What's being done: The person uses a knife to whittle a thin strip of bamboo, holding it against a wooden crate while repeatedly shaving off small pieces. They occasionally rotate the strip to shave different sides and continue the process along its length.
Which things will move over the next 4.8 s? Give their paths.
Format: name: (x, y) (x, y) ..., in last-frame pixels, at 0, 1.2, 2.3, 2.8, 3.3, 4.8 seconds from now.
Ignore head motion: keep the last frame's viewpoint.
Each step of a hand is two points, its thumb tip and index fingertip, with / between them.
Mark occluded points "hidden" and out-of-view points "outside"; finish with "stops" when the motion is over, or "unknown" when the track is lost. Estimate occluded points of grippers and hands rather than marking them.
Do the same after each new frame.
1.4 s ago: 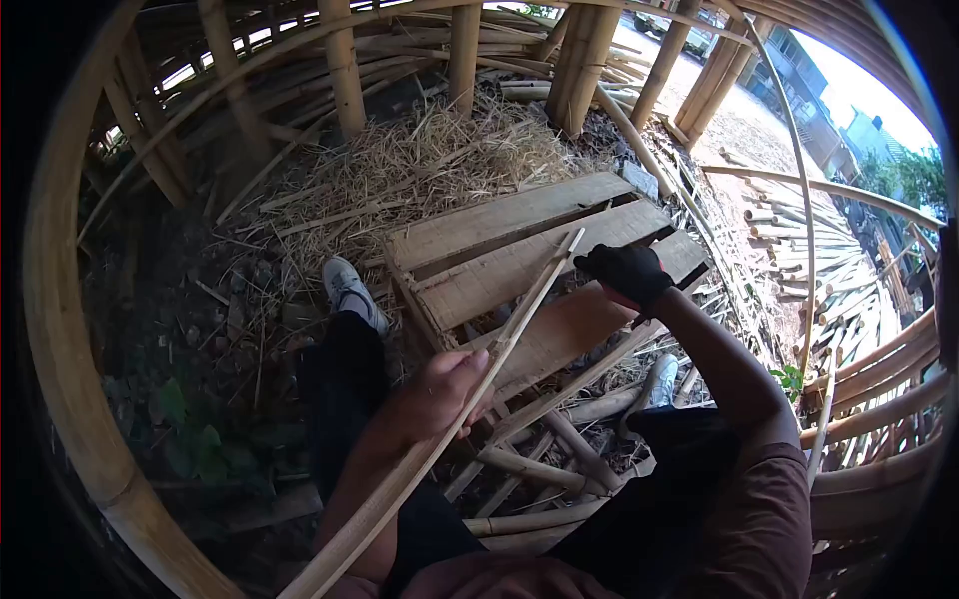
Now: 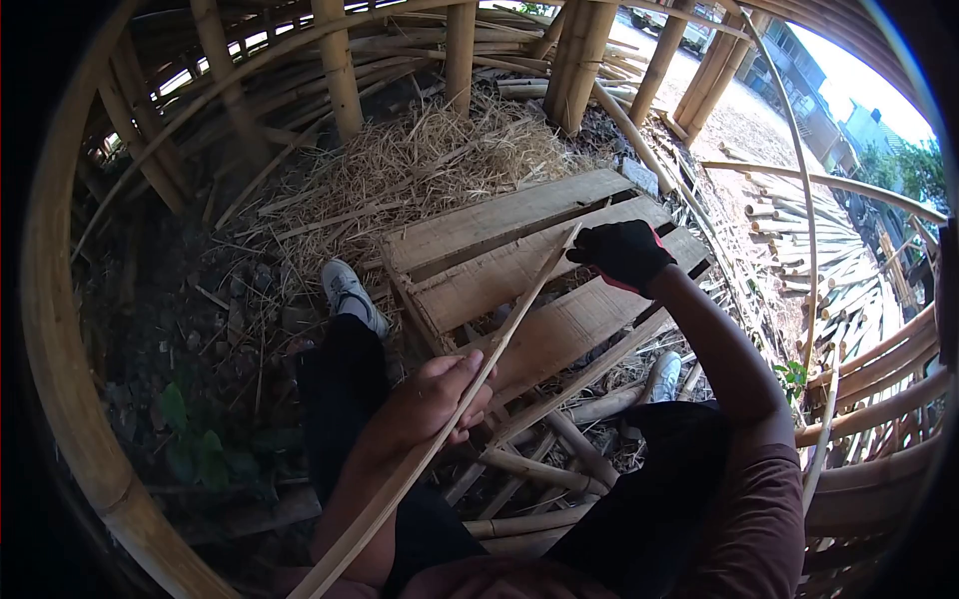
long thin bamboo strip: (453, 421) (407, 396) (411, 389) (419, 391) (421, 394) (431, 406)
small knife: (566, 256) (554, 230) (651, 215) (680, 216) (632, 221) (494, 311)
left hand: (484, 350)/(495, 380) (438, 338)/(451, 351) (442, 334)/(457, 351) (448, 340)/(464, 356) (451, 338)/(465, 362) (460, 353)/(477, 367)
right hand: (584, 256)/(582, 250) (594, 255)/(568, 227) (662, 235)/(653, 215) (681, 224)/(679, 221) (643, 238)/(630, 219) (527, 325)/(508, 317)

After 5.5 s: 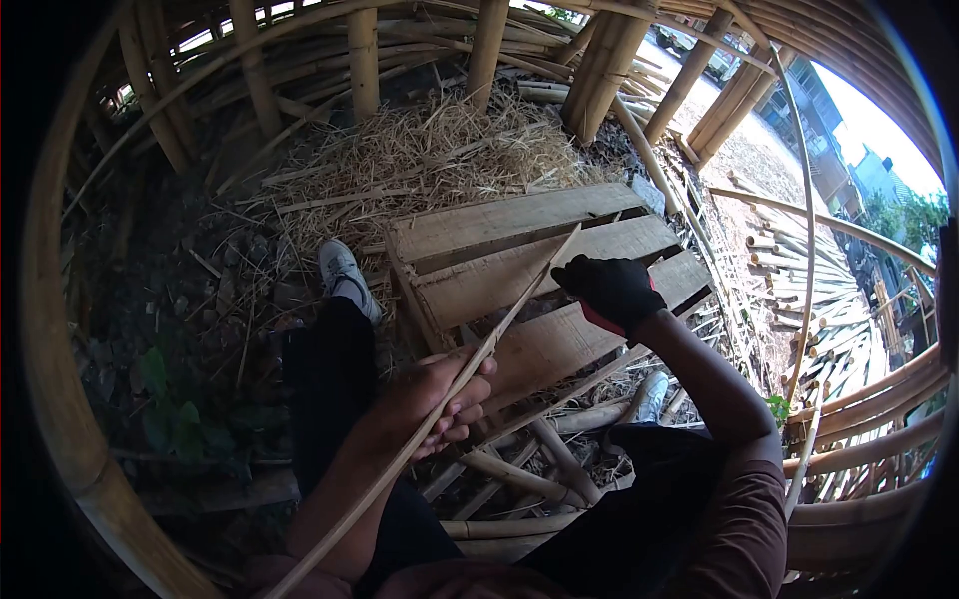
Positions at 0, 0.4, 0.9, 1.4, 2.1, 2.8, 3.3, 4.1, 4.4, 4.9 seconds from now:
long thin bamboo strip: (437, 412) (455, 417) (454, 413) (454, 417) (451, 419) (443, 418) (442, 411) (452, 417) stops
small knife: (551, 270) (560, 277) (525, 304) (556, 265) (589, 223) (575, 227) (611, 207) (548, 282) (532, 310) (550, 293)
right hand: (579, 283)/(558, 273) (582, 288)/(566, 279) (536, 289)/(547, 291) (554, 272)/(561, 272) (586, 228)/(601, 261) (580, 230)/(598, 256) (620, 210)/(627, 238) (564, 294)/(547, 288) (549, 319)/(551, 314) (565, 303)/(570, 293)

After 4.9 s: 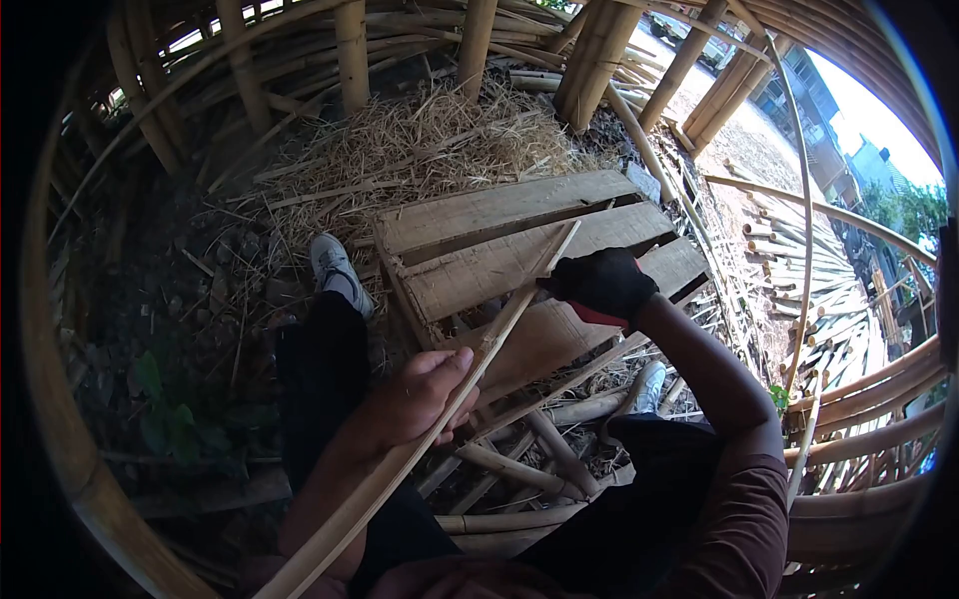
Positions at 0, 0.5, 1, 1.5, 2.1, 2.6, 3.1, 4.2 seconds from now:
long thin bamboo strip: (447, 410) (443, 412) (441, 410) (438, 410) (429, 404) (416, 401) (421, 408) (432, 407)
small knife: (541, 283) (563, 252) (581, 234) (590, 226) (611, 219) (483, 299) (489, 307) (539, 270)
left hand: (473, 351)/(482, 384) (472, 347)/(480, 381) (469, 343)/(481, 377) (467, 342)/(480, 375) (460, 336)/(477, 365) (453, 334)/(472, 362) (458, 353)/(473, 364) (463, 339)/(477, 371)
right hand: (556, 293)/(561, 283) (584, 261)/(568, 256) (592, 245)/(588, 241) (598, 234)/(601, 237) (616, 225)/(629, 231) (511, 323)/(487, 304) (514, 319)/(515, 314) (558, 285)/(545, 278)

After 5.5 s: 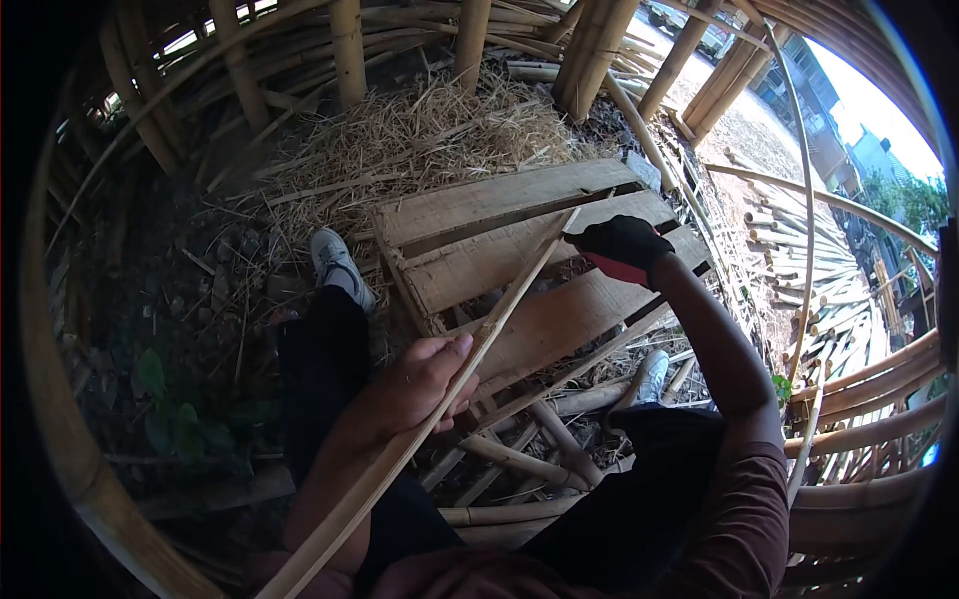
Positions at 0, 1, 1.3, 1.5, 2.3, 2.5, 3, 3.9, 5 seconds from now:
long thin bamboo strip: (444, 404) (436, 403) (435, 401) (429, 396) (368, 369) (363, 369) (368, 376) (429, 382) (420, 381)
small knife: (566, 237) (588, 216) (589, 214) (588, 217) (501, 241) (445, 274) (578, 205) (596, 193) (566, 186)
left hand: (472, 335)/(477, 371) (468, 329)/(479, 365) (465, 329)/(479, 362) (459, 329)/(476, 360) (409, 300)/(426, 311) (400, 301)/(420, 309) (408, 299)/(424, 316) (461, 330)/(480, 348) (453, 326)/(470, 346)
right hand: (588, 247)/(574, 241) (594, 220)/(607, 234) (593, 220)/(603, 226) (596, 222)/(606, 226) (528, 265)/(512, 234) (485, 294)/(456, 273) (591, 218)/(578, 196) (611, 216)/(606, 197) (586, 213)/(584, 186)

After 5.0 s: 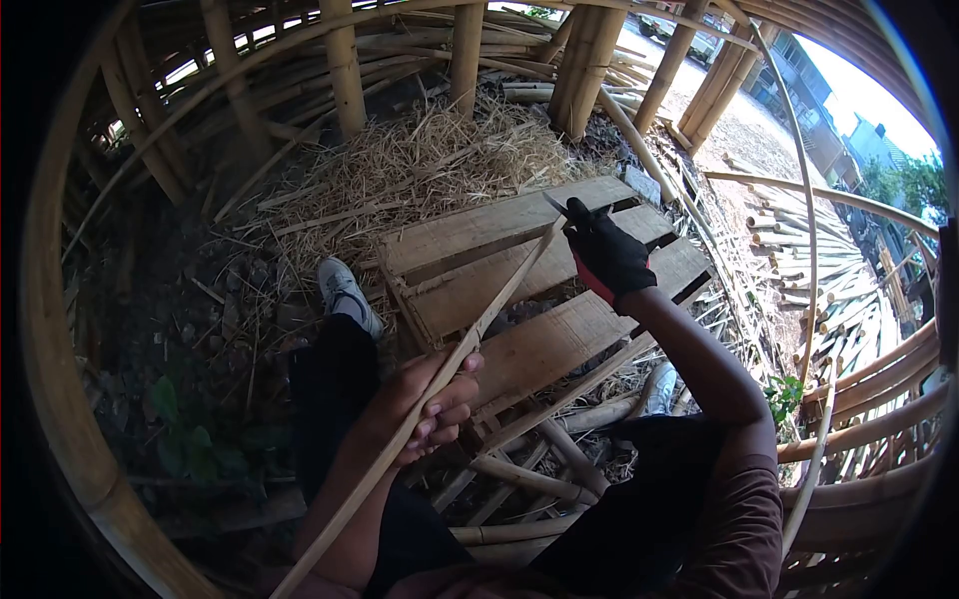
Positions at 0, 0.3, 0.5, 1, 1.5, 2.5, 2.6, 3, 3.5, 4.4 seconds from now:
long thin bamboo strip: (423, 403) (422, 404) (422, 405) (430, 405) (432, 413) (431, 417) (434, 419) (430, 417) (428, 415) hidden
small knife: (560, 208) (538, 209) (553, 210) (584, 213) (519, 246) (544, 221) (539, 227) (547, 220) stops
right hand: (581, 234)/(578, 206) (568, 239)/(550, 202) (585, 225)/(582, 209) (588, 245)/(590, 245) (540, 260)/(544, 288) (551, 220)/(575, 248) (551, 227)/(577, 252) (553, 223)/(578, 250) (556, 221)/(581, 250) (561, 225)/(583, 256)

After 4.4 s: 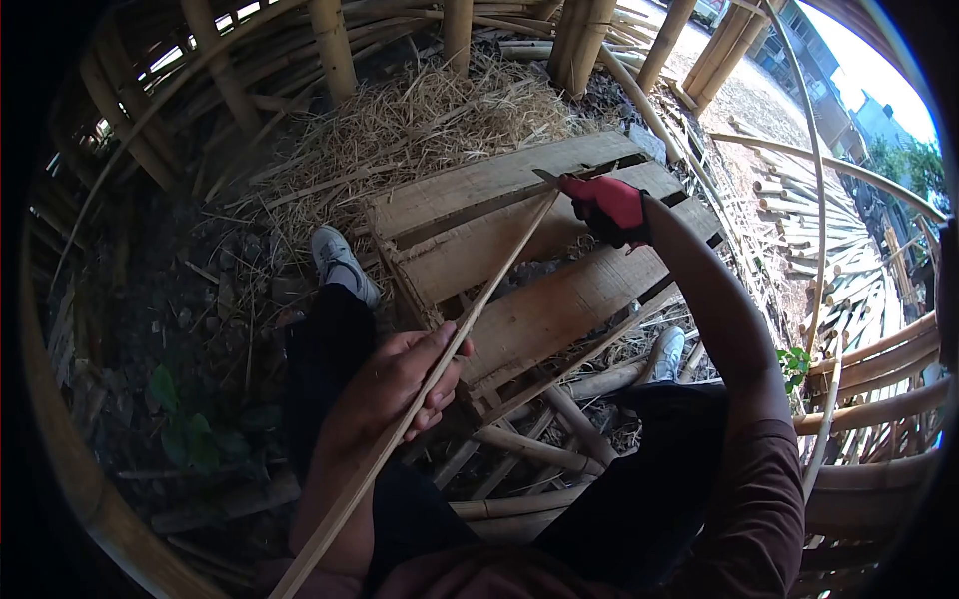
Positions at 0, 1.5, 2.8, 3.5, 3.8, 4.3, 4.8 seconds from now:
small knife: (550, 178) (535, 180) (520, 184) (523, 180) (518, 185) (530, 177) (504, 196)
right hand: (565, 180)/(589, 213) (540, 175)/(571, 213) (535, 174)/(563, 214) (533, 178)/(567, 217) (529, 180)/(562, 219) (533, 177)/(565, 216) (514, 181)/(550, 231)

